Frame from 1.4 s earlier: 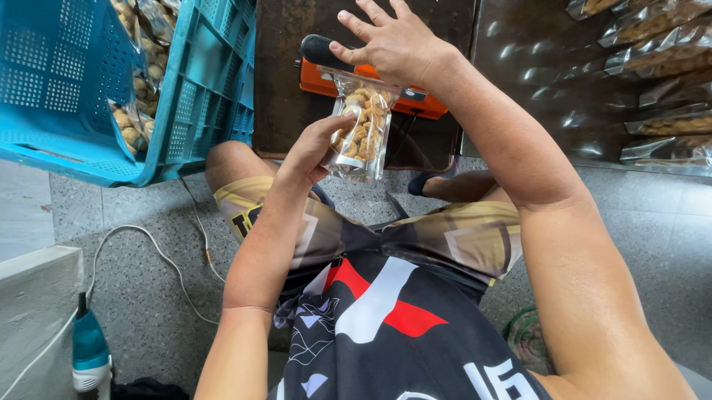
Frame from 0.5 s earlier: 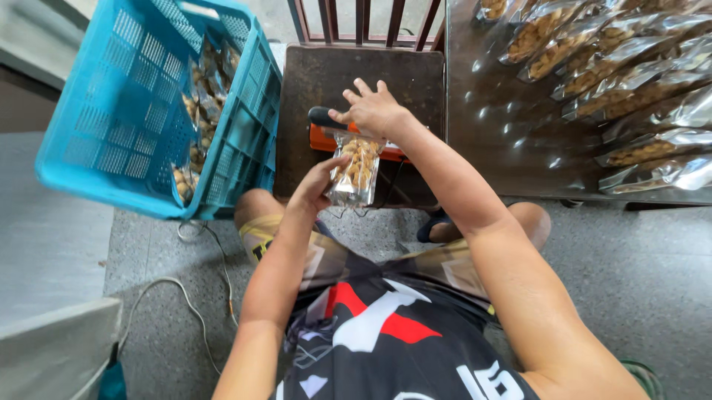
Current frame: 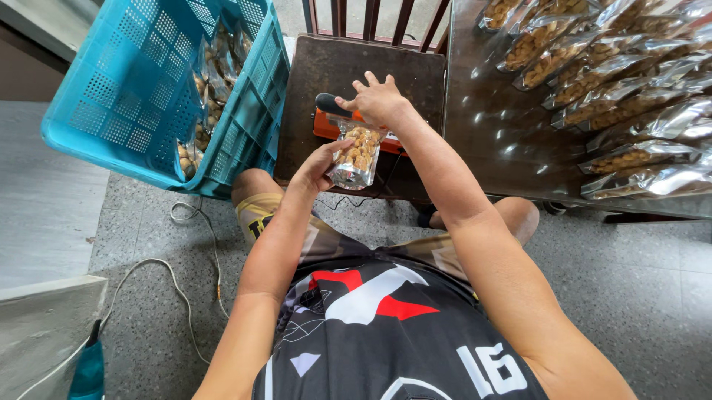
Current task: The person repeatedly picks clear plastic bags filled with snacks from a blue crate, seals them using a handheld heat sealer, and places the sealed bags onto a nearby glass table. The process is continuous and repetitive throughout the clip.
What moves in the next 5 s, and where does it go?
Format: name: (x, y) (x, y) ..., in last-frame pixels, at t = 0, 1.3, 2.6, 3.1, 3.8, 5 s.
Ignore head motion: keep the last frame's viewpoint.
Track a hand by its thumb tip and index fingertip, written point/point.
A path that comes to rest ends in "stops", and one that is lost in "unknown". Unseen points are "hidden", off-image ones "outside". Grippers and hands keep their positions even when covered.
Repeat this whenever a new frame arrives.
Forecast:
orange heat sealer: (358, 124) (385, 131) (385, 131) (385, 131) (370, 129) (372, 136)
clear snack bag: (356, 153) (209, 128) hidden hidden hidden hidden
clear snack bag: hidden hidden hidden (575, 90) (355, 171) (365, 162)
left hand: (351, 139)/(361, 143) (181, 130)/(187, 92) (560, 67)/(564, 46) (560, 121)/(574, 54) (353, 164)/(359, 167) (363, 147)/(373, 155)
right hand: (367, 113)/(336, 103) (251, 156)/(225, 95) (591, 72)/(602, 49) (613, 70)/(603, 72) (375, 113)/(340, 91) (363, 129)/(337, 105)

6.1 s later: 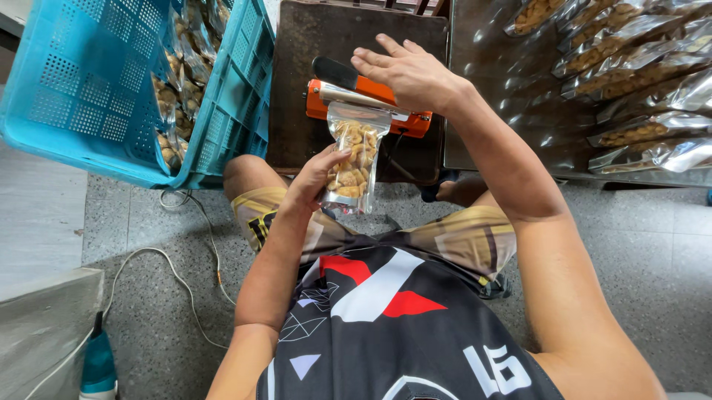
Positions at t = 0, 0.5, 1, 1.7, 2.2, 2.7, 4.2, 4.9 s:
clear snack bag: (354, 158) (316, 178) hidden hidden hidden hidden hidden hidden
clear snack bag: (536, 14) (536, 14) (536, 14) (536, 14) (544, 22) (551, 29) (361, 147) (363, 146)
left hand: (348, 150)/(359, 143) (297, 187)/(277, 125) unknown
right hand: (399, 83)/(357, 58) (324, 125)/(316, 121) (128, 41)/(128, 39) (313, 72)/(298, 42) unknown

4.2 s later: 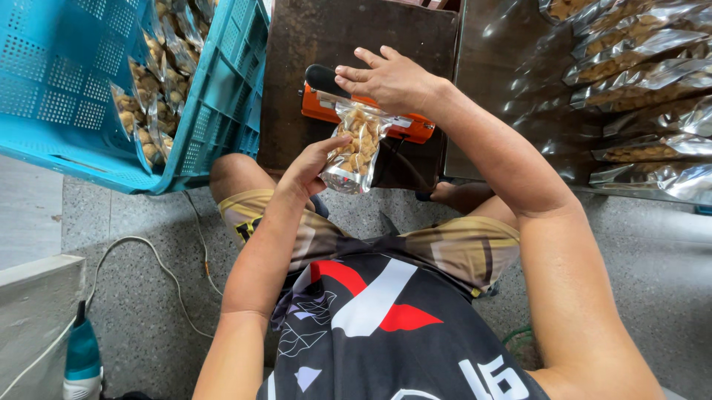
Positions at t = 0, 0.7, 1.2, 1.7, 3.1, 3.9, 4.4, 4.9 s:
orange heat sealer: (368, 109) (363, 108) (361, 108) (369, 107) (384, 103) stops
clear snack bag: (356, 146) (359, 145) (357, 147) (359, 157) (65, 100) hidden hidden hidden
left hand: (348, 136)/(361, 141) (351, 132)/(364, 138) (350, 134)/(363, 140) (347, 150)/(361, 154) (35, 98)/(1, 73) (108, 113)/(94, 111) (467, 60)/(456, 61) (516, 97)/(513, 77)
right hand: (370, 102)/(338, 78) (365, 98)/(337, 77) (351, 98)/(338, 78) (379, 94)/(346, 72) (163, 100)/(137, 75) (290, 95)/(270, 61) (583, 34)/(581, 22) (661, 60)/(657, 59)

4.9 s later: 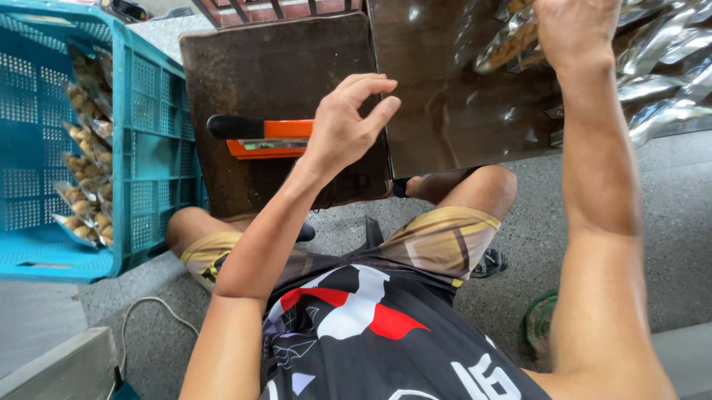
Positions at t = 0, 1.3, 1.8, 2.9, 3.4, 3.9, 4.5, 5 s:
orange heat sealer: (284, 138) (295, 135) (299, 134) (297, 136) (298, 138) (281, 145) stops
clear snack bag: (510, 44) (300, 178) (300, 179) (300, 179) (300, 183) (280, 210) (80, 160) (22, 72)
left hand: (396, 103)/(392, 84) (288, 174)/(304, 171) (287, 173)/(303, 170) (286, 172)/(304, 168) (286, 180)/(304, 177) (265, 227)/(280, 195) (48, 172)/(23, 171) outside
right hand: (561, 7)/(558, 7) (285, 121)/(252, 113) (286, 127)/(257, 116) (284, 135)/(258, 114) (284, 124)/(255, 115) (279, 149)/(274, 133) unknown

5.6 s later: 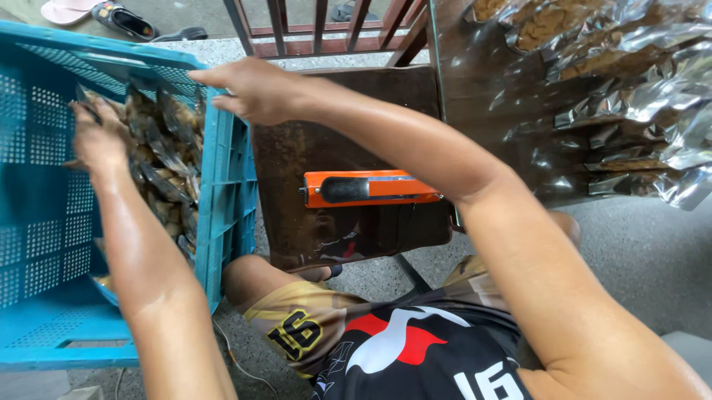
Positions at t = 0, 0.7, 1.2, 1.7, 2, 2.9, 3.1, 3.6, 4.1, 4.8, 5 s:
orange heat sealer: (372, 188) (372, 188) (372, 188) (360, 186) (362, 184) (358, 181) (357, 180) (354, 178) (367, 180) (363, 186) (363, 186)
clear snack bag: hidden hidden (395, 252) (357, 232) (361, 222) (361, 227) (361, 228) (360, 223) (362, 249) (248, 286) (152, 258)
left hand: (95, 99)/(63, 100) (358, 142)/(338, 108) (402, 283)/(379, 218) (350, 242)/(355, 220) (351, 222)/(359, 212) (351, 225)/(361, 213) (351, 224)/(361, 212) (348, 220)/(360, 212) (348, 257)/(360, 244) (222, 280)/(188, 238) (70, 273)/(72, 255)

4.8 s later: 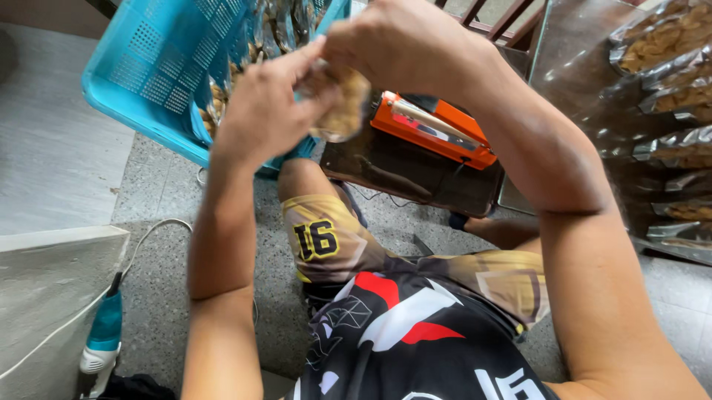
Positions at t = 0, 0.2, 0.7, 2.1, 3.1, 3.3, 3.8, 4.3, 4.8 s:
clear snack bag: (337, 100) (284, 39) (231, 3) hidden hidden hidden hidden hidden hidden
left hand: (325, 78)/(318, 35) (236, 6)/outside outside (558, 164)/(581, 76) (429, 163)/(433, 159) stops

